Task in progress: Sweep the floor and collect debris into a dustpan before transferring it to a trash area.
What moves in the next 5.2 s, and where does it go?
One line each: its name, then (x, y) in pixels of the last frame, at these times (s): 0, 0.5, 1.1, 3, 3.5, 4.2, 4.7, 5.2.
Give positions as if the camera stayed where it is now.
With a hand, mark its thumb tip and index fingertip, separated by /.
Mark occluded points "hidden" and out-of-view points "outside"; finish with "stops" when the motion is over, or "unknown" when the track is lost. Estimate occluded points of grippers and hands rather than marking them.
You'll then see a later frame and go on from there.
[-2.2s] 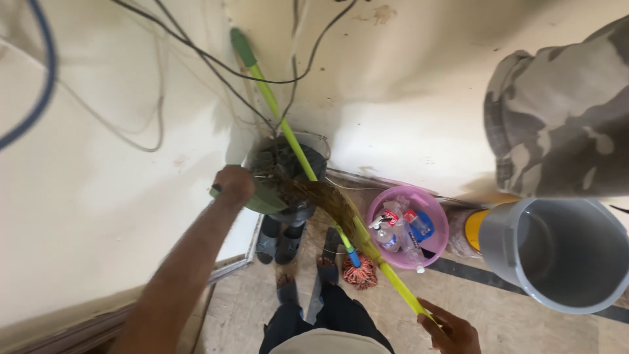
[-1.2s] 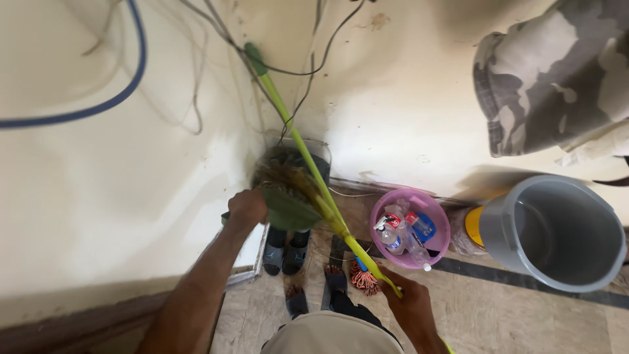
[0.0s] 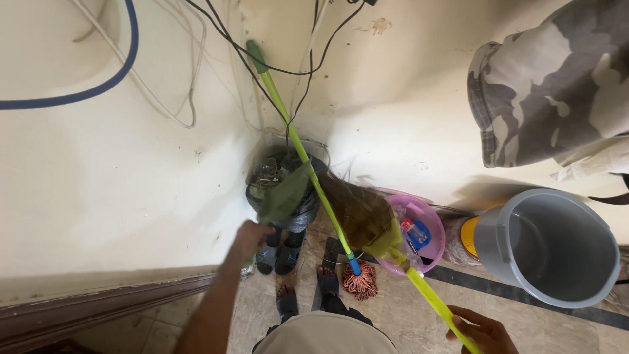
grass broom with neon yellow handle: (408, 269) (431, 282) (423, 310) (405, 321) (414, 323) (428, 326) (429, 325) (445, 333)
green plastic dustpan: (283, 197) (310, 202) (302, 262) (321, 245) stops
left hand: (272, 230)/(267, 236) (303, 242)/(293, 243) (300, 269)/(297, 261) (376, 219)/(337, 182) (314, 167)/(316, 166) (294, 187)/(293, 178) (341, 208)/(343, 201) (260, 165)/(253, 162)
right hand: (455, 317)/(450, 312) (472, 339)/(465, 334) outside outside unknown

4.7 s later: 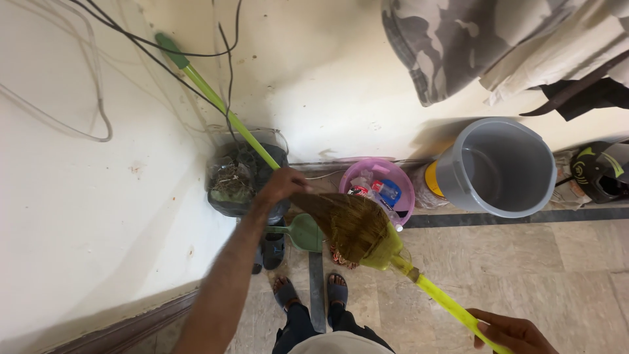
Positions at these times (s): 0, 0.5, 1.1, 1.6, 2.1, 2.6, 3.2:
grass broom with neon yellow handle: (416, 276) (432, 278) (410, 301) (400, 324) outside outside outside
left hand: (307, 192)/(308, 185) (213, 171)/(205, 171) (235, 185)/(237, 193) outside outside outside outside
right hand: (480, 320)/(470, 317) (491, 327)/(482, 321) outside outside outside outside outside

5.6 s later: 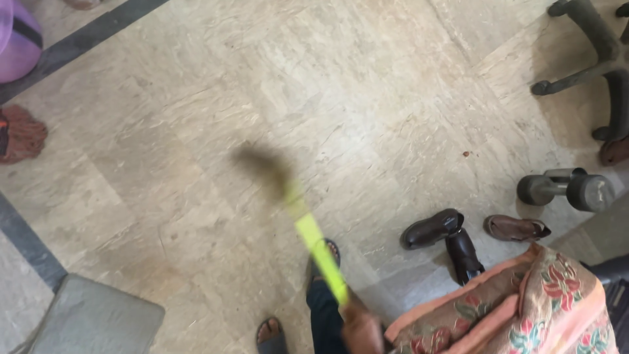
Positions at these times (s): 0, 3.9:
grass broom with neon yellow handle: (300, 213) (51, 185)
right hand: (356, 316)/(356, 307) (159, 205)/(149, 189)

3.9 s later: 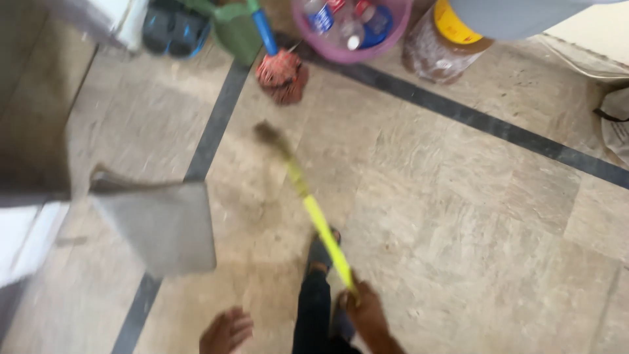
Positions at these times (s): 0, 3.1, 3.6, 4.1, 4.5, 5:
grass broom with neon yellow handle: (306, 195) hidden hidden (457, 294) (367, 288) (222, 290)
gray rectangular floor mat: (162, 224) (368, 138) (438, 144) stops

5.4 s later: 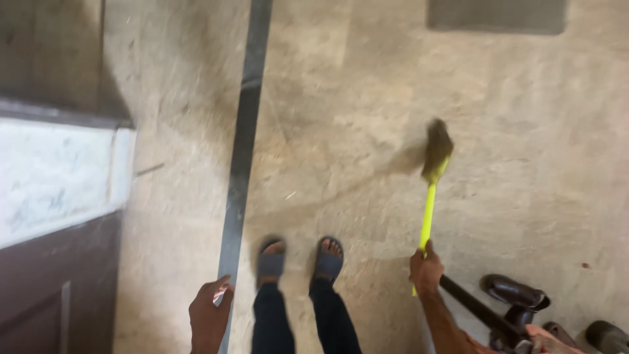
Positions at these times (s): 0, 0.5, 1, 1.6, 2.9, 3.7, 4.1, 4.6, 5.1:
grass broom with neon yellow handle: (432, 185) (275, 239) (203, 276) (219, 278) (189, 243) (213, 174) (312, 95) (399, 12) outside
left hand: (230, 288)/(227, 276) (186, 318)/(185, 306) outside/(115, 342) outside/(80, 350) outside (108, 306)/(107, 295) (90, 218)/(87, 199) (145, 95)/(143, 83) outside
right hand: (414, 258)/(420, 255) (277, 345)/(287, 325) outside outside (209, 296)/(204, 274) (244, 288)/(240, 255) (355, 197)/(352, 181) (462, 75)/(457, 73) outside

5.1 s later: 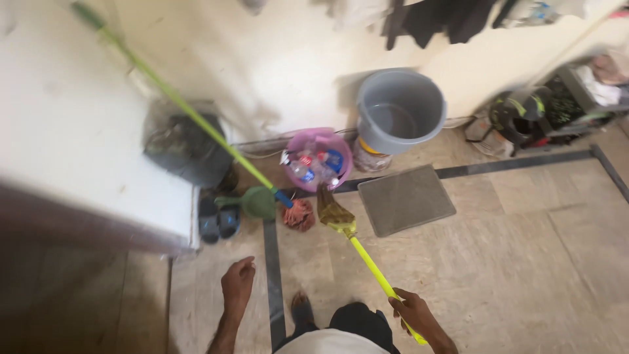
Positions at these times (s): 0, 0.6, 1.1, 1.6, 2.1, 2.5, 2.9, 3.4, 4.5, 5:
grass broom with neon yellow handle: (352, 237) (397, 210) (411, 212) (436, 194) (431, 180) stops
large gray plastic bucket: (400, 110) (400, 110) (400, 110) (400, 110) (400, 110) (400, 110) (399, 117) (375, 164) hidden hidden
small yellow plastic bucket: (369, 148) (369, 148) (369, 148) (369, 148) (369, 148) (369, 148) (369, 148) (369, 148) (388, 130) (336, 142)
left hand: (252, 267)/(251, 261) (299, 215)/(296, 208) (349, 165)/(348, 163) (373, 143)/(368, 140) (391, 156)/(381, 155) (400, 165)/(391, 163) (396, 165)/(385, 168) (370, 213)/(356, 223) unknown
right hand: (391, 299)/(391, 290) (439, 232)/(438, 233) (443, 214)/(442, 221) (456, 186)/(455, 191) (482, 199)/(482, 206) (438, 129)/(437, 142) (427, 151)/(425, 156) (423, 173)/(420, 179) (398, 142)/(399, 147) (359, 143)/(357, 147)

